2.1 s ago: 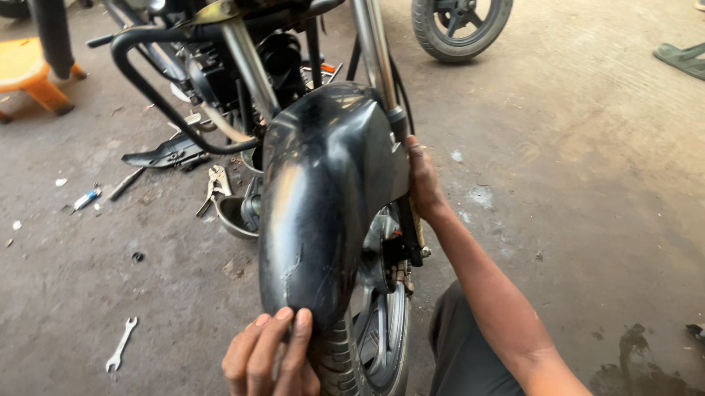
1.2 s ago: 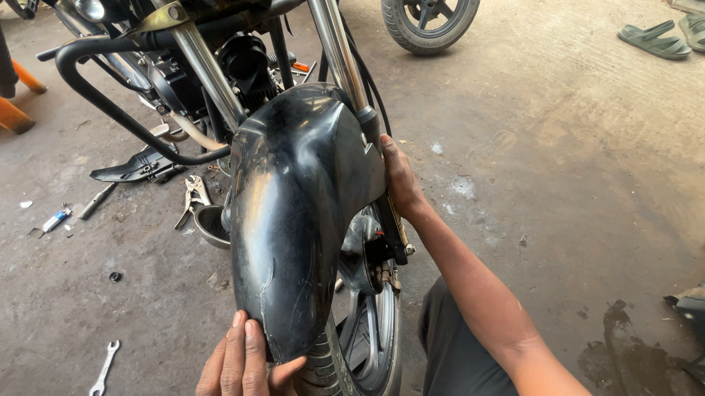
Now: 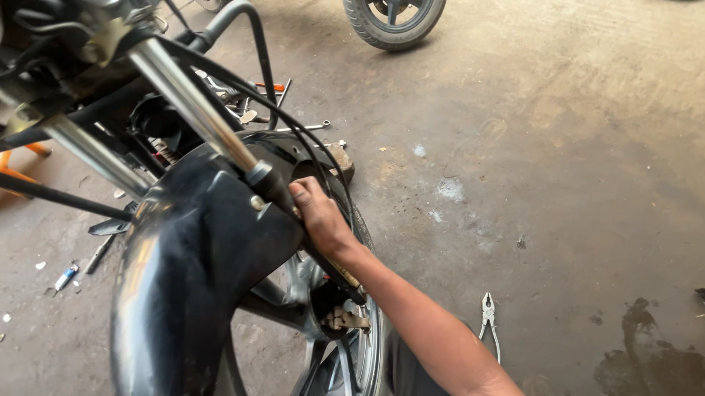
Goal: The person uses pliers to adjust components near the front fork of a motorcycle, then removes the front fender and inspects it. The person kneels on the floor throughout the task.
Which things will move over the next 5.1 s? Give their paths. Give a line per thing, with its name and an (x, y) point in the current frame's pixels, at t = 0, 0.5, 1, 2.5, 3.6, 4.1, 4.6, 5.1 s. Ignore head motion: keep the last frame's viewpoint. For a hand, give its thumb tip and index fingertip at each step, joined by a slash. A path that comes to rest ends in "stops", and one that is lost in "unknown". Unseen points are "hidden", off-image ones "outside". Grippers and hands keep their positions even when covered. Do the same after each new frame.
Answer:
black motorcycle front fender with fork and wheel: (189, 270) (194, 265) (199, 281) (222, 256) (232, 257) stops
left hand: (215, 249)/(195, 233) (198, 276)/(185, 261) outside outside outside/(161, 395) outside outside outside
right hand: (297, 184)/(293, 191) (301, 184)/(296, 187) (301, 185)/(288, 190) (308, 187)/(296, 170) (307, 188)/(295, 175) (314, 178)/(302, 167) (323, 178)/(309, 167) (313, 181)/(301, 169)

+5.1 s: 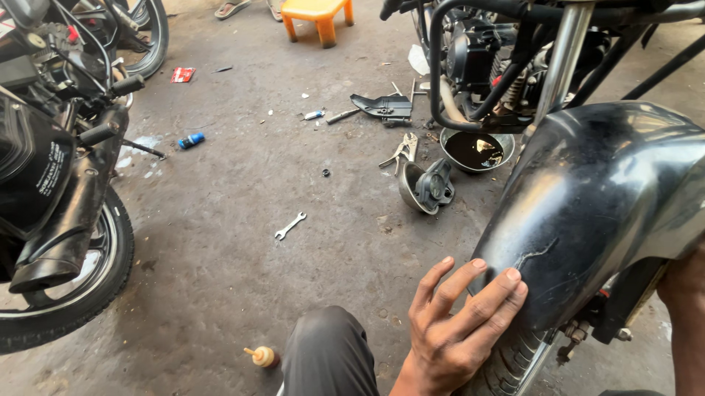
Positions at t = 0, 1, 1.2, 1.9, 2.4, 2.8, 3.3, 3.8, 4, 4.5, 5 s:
left hand: (512, 304)/(526, 290) (508, 313)/(476, 236) (496, 310)/(470, 237) (500, 312)/(474, 239) (518, 320)/(490, 267) (522, 324)/(491, 267) (526, 322)/(492, 269) (508, 311)/(469, 234) (514, 317)/(468, 241) (510, 318)/(462, 240) (501, 315)/(476, 248)
right hand: outside/(661, 178) (696, 206)/(650, 180) (690, 207)/(646, 181) (692, 212)/(648, 184) (703, 199)/(653, 174) outside/(671, 176) outside/(672, 182) outside/(666, 179) outside/(664, 180) outside/(670, 182) outside/(672, 181)

